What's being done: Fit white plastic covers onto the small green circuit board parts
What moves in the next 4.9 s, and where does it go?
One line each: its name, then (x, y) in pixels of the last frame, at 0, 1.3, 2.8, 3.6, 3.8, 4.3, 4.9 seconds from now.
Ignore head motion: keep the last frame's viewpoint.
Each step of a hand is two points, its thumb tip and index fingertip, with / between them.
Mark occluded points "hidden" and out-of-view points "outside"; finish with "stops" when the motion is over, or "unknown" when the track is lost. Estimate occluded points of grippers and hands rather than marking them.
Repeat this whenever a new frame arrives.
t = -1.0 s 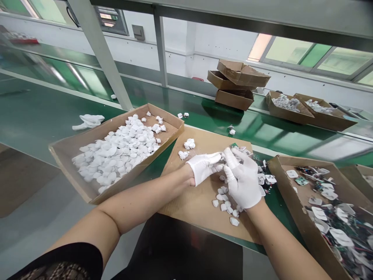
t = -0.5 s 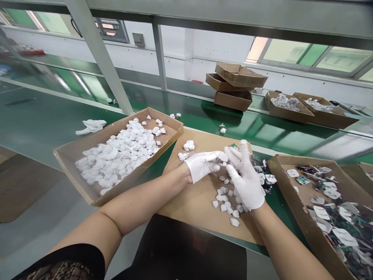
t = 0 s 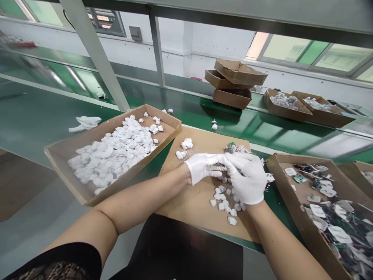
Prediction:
green circuit board with white plastic covers: (223, 162) (229, 166) (226, 167) (229, 164) (225, 164) (226, 169) (228, 166)
left hand: (225, 161)/(226, 158) (229, 165)/(229, 169) (230, 163)/(231, 166) (230, 162)/(232, 165) (227, 162)/(228, 169) (229, 167)/(232, 170) (225, 164)/(228, 168)
right hand: (228, 160)/(224, 157) (227, 171)/(222, 152) (227, 163)/(223, 155) (230, 174)/(238, 144) (224, 185)/(231, 145) (229, 165)/(219, 158) (232, 171)/(223, 147)

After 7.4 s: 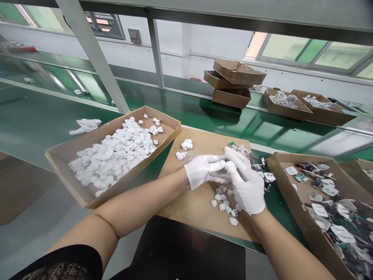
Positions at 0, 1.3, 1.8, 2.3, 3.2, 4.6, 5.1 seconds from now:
left hand: (230, 163)/(234, 163) (230, 164)/(230, 169) (229, 162)/(232, 171) (228, 161)/(230, 168) (230, 162)/(224, 168) (228, 164)/(233, 165) (228, 161)/(227, 151)
right hand: (229, 167)/(228, 151) (221, 177)/(233, 144) (228, 165)/(220, 158) (226, 164)/(220, 156) (211, 173)/(224, 142) (223, 167)/(225, 146) (230, 164)/(232, 154)

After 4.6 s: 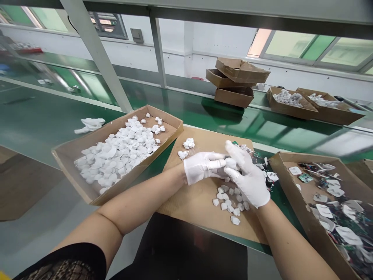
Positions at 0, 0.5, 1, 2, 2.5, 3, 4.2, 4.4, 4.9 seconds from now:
green circuit board with white plastic covers: (230, 163) (230, 159) (227, 163) (229, 165) (225, 165) (223, 164) (222, 161) (222, 163) (221, 165)
left hand: (230, 163)/(235, 164) (230, 160)/(229, 150) (231, 166)/(231, 154) (233, 162)/(239, 154) (236, 166)/(236, 160) (232, 158)/(223, 167) (229, 156)/(225, 163) stops
right hand: (226, 166)/(228, 145) (233, 163)/(234, 153) (230, 164)/(229, 156) (229, 167)/(231, 156) (224, 168)/(225, 161) (217, 168)/(226, 156) (219, 171)/(223, 148) (223, 165)/(219, 157) (226, 164)/(218, 157)

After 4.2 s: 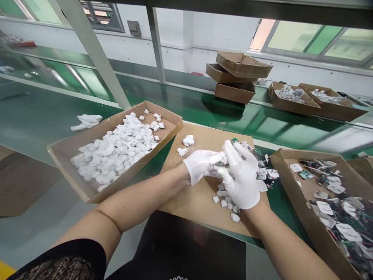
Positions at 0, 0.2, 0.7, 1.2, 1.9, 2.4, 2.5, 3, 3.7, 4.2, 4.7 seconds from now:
green circuit board with white plastic covers: (223, 159) (223, 161) (221, 162) (220, 160) (230, 164) (231, 167) (232, 169) (231, 164) (233, 164) (227, 161) (228, 162)
left hand: (230, 154)/(226, 161) (232, 158)/(228, 164) (230, 155)/(227, 162) (226, 152)/(225, 157) (233, 171)/(237, 148) (231, 175)/(234, 151) (232, 183)/(238, 153) (234, 170)/(237, 157) (233, 163)/(231, 154) (225, 156)/(233, 159) (230, 159)/(231, 164)
right hand: (219, 169)/(224, 146) (223, 163)/(220, 155) (226, 162)/(219, 155) (217, 171)/(221, 151) (227, 165)/(240, 147) (225, 168)/(232, 154) (230, 167)/(229, 159) (229, 168)/(227, 159) (229, 166)/(235, 149) (219, 171)/(252, 140) (224, 167)/(234, 147)

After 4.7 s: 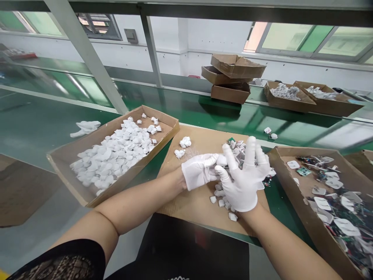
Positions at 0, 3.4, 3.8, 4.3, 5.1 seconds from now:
small white plastic cover: hidden hidden hidden (213, 152) (217, 161)
left hand: (223, 158)/(225, 163) (202, 121)/(202, 116) (187, 145)/(187, 144) (211, 147)/(210, 148) (220, 166)/(215, 160)

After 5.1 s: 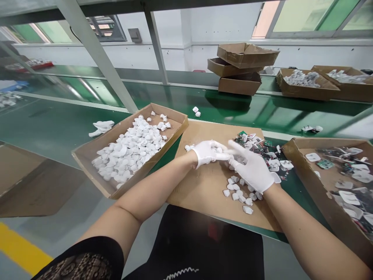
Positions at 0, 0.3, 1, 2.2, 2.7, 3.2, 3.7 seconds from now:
green circuit board with wired white housing: hidden hidden (260, 145) (239, 147) (239, 146) (234, 146) (230, 144)
left hand: (233, 160)/(226, 154) (215, 145)/(213, 141) unknown
right hand: (231, 157)/(229, 142) (236, 150)/(235, 146) (263, 133)/(261, 128) (247, 138)/(238, 148) (245, 141)/(243, 143) (239, 145)/(236, 138) (252, 137)/(245, 133)

